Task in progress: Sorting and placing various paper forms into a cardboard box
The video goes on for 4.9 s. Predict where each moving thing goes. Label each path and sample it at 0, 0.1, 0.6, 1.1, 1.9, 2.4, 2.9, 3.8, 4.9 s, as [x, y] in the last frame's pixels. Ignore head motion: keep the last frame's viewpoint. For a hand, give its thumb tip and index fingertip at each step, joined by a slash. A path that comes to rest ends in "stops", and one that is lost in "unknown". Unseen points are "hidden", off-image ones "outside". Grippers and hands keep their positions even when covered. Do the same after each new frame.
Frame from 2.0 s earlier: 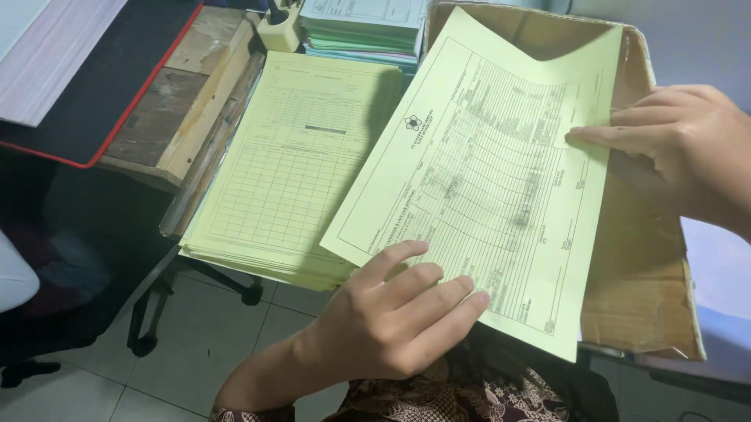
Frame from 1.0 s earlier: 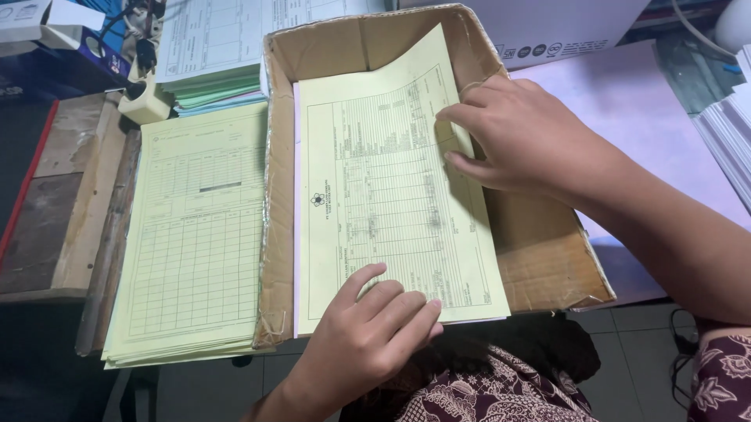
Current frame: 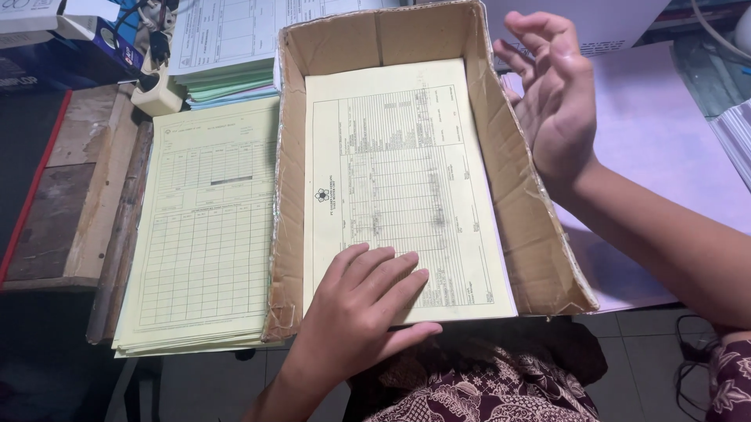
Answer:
yellow form with logo and smudges: [402, 190] [403, 188] [401, 185] [401, 185] [401, 185] [401, 185] [401, 185] [404, 189] [398, 70]
pink sheet with blue patches: [640, 158] [640, 158] [640, 158] [640, 158] [640, 158] [640, 158] [640, 158] [640, 158] [663, 172]
left hand: [444, 326]/[421, 276] [442, 327]/[421, 273] [446, 340]/[423, 288] [350, 332]/[283, 257] [351, 330]/[284, 256] [352, 328]/[285, 251] [399, 346]/[401, 343] [432, 304]/[441, 290] [561, 333]/[517, 268]
right hand: [555, 52]/[521, 31] [555, 61]/[528, 42] [489, 83]/[486, 70] [483, 93]/[477, 80] [490, 124]/[481, 109] [491, 128]/[477, 110] [486, 86]/[457, 59] [551, 59]/[503, 38] [585, 243]/[622, 272]

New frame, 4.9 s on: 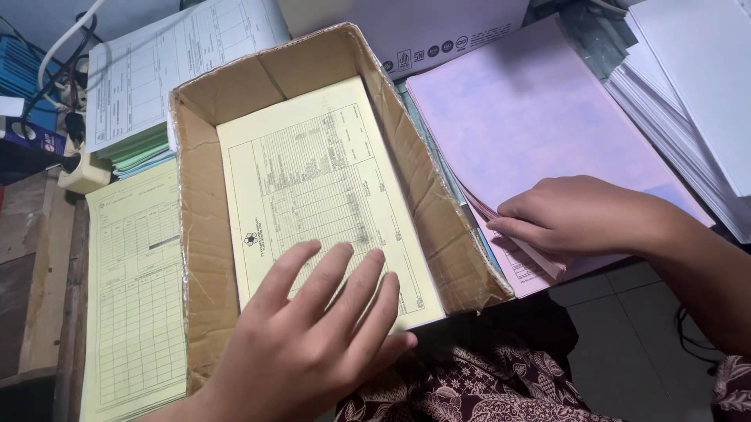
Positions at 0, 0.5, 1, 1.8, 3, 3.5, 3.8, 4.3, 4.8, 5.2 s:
pink sheet with blue patches: [540, 147] [541, 141] [541, 139] [454, 201] [283, 230] [300, 227] [304, 214] stops
open cardboard box: [323, 193] [323, 193] [323, 193] [323, 193] [313, 192] [301, 204] [305, 202] [284, 205] [302, 199] [309, 196]
left hand: [419, 339]/[383, 281] [411, 150]/[405, 154] [461, 136]/[452, 148] [386, 187]/[361, 213] [283, 298]/[245, 262] [326, 360]/[328, 308] [336, 351]/[324, 294] [301, 400]/[300, 348] [277, 390]/[198, 320] [268, 374]/[204, 316]
right hand: [494, 228]/[535, 248] [511, 219]/[556, 239] [549, 188]/[539, 196] [523, 176]/[475, 169] [406, 126]/[380, 71] [398, 128]/[367, 80] [403, 125]/[375, 77] [425, 87]/[401, 47] [382, 112]/[371, 83] [365, 122]/[357, 114]

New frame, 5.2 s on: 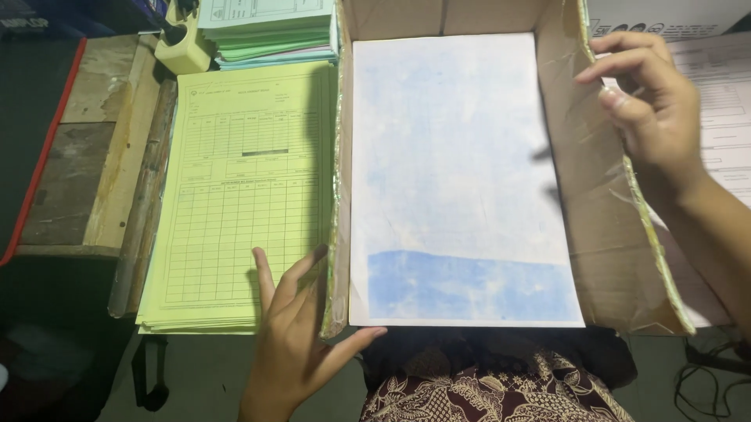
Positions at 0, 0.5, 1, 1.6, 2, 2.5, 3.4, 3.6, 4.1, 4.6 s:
yellow form with grid table: [244, 190] [244, 190] [238, 188] [265, 192] [302, 189] [391, 154] [462, 177] [458, 172] stops
left hand: [387, 335]/[341, 256] [306, 294]/[266, 245] [269, 281]/[261, 243] [188, 328]/[207, 287] [261, 389]/[244, 354] [362, 328]/[353, 345] [499, 317]/[507, 321] [493, 310]/[499, 316] [490, 311]/[491, 314] [481, 369]/[483, 358]
right hand: [608, 94]/[587, 81] [404, 207]/[344, 135] [297, 117]/[293, 112] [294, 129]/[280, 122] [351, 103]/[340, 95] [499, 82]/[493, 74] [535, 95]/[550, 97] [530, 78]/[532, 62] [713, 21]/outside [721, 195]/[669, 118]

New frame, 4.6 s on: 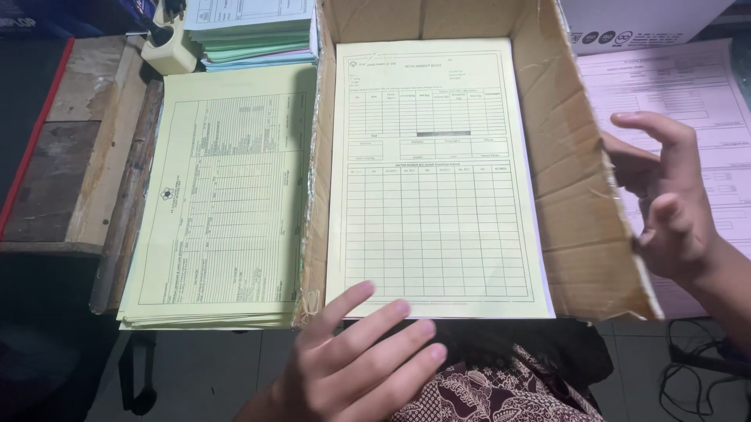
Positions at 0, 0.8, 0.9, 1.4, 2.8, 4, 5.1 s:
pink printed form: [710, 158] [710, 158] [710, 158] [710, 158] [710, 158] [710, 158] outside
open cardboard box: [458, 155] [441, 154] [441, 154] [439, 154] [436, 160] [464, 162] [464, 162]
left hand: [437, 364]/[439, 353] [364, 328]/[329, 253] [363, 332]/[328, 248] [368, 322]/[333, 256] [351, 331]/[326, 254] [399, 364]/[384, 217] [634, 256]/[614, 197]
right hand: [662, 198]/[622, 125] [534, 329]/[565, 223] [534, 329]/[566, 223] [524, 332]/[541, 225] [537, 337]/[542, 217] [617, 258]/[653, 256] [697, 226]/[683, 239]

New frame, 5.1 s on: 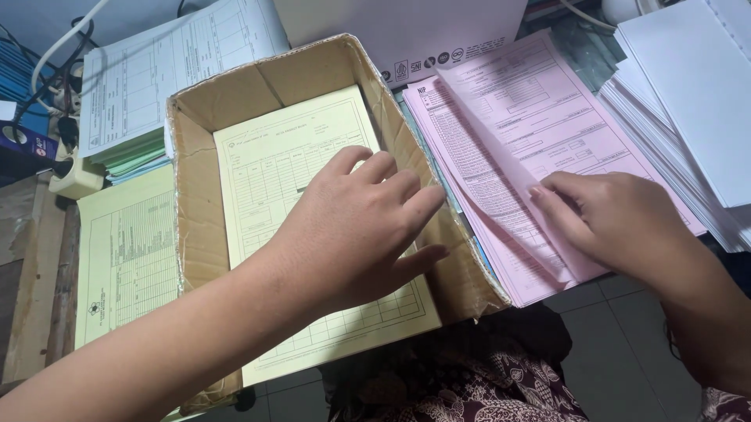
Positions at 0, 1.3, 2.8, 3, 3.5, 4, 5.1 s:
pink printed form: [552, 147] [296, 183] [307, 219] [285, 221] [289, 221] [287, 218] [277, 217]
open cardboard box: [319, 211] [319, 211] [319, 211] [319, 211] [291, 202] [305, 198] [307, 203]
left hand: [449, 251]/[418, 206] [238, 252]/[87, 128] [297, 369]/[269, 305] [296, 386]/[271, 306] [301, 382]/[292, 307] [281, 347]/[266, 345] [275, 337]/[259, 343]
right hand: [539, 198]/[543, 210] [371, 301]/[335, 279] [432, 332]/[379, 233] [471, 261]/[401, 137] [411, 274]/[349, 163] [427, 319]/[400, 197] [383, 322]/[389, 310]

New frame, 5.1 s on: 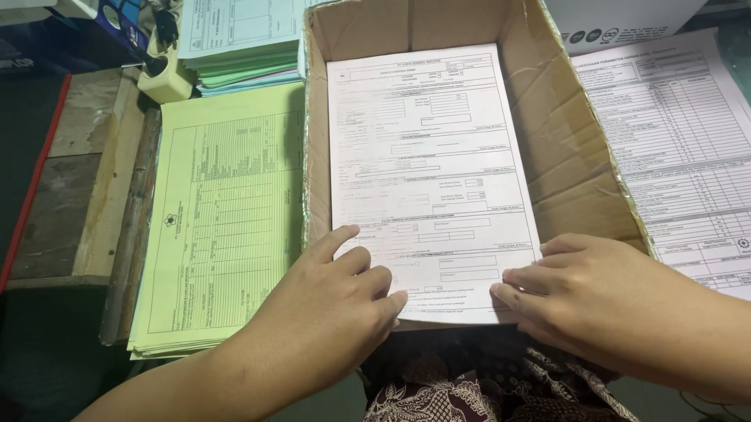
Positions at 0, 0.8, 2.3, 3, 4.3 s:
pink printed form: [425, 179] [401, 201] [401, 201] [401, 201] hidden
yellow form with flower logo: [225, 216] [225, 216] [310, 200] [432, 199] [433, 192]
left hand: [398, 307]/[377, 310] [296, 325]/[267, 269] [325, 313]/[317, 318] [511, 318]/[525, 320] [507, 348]/[479, 302]
right hand: [510, 317]/[516, 306] [327, 155]/[280, 123] [375, 76]/[387, 44] [510, 84]/[533, 89] [542, 348]/[510, 255]

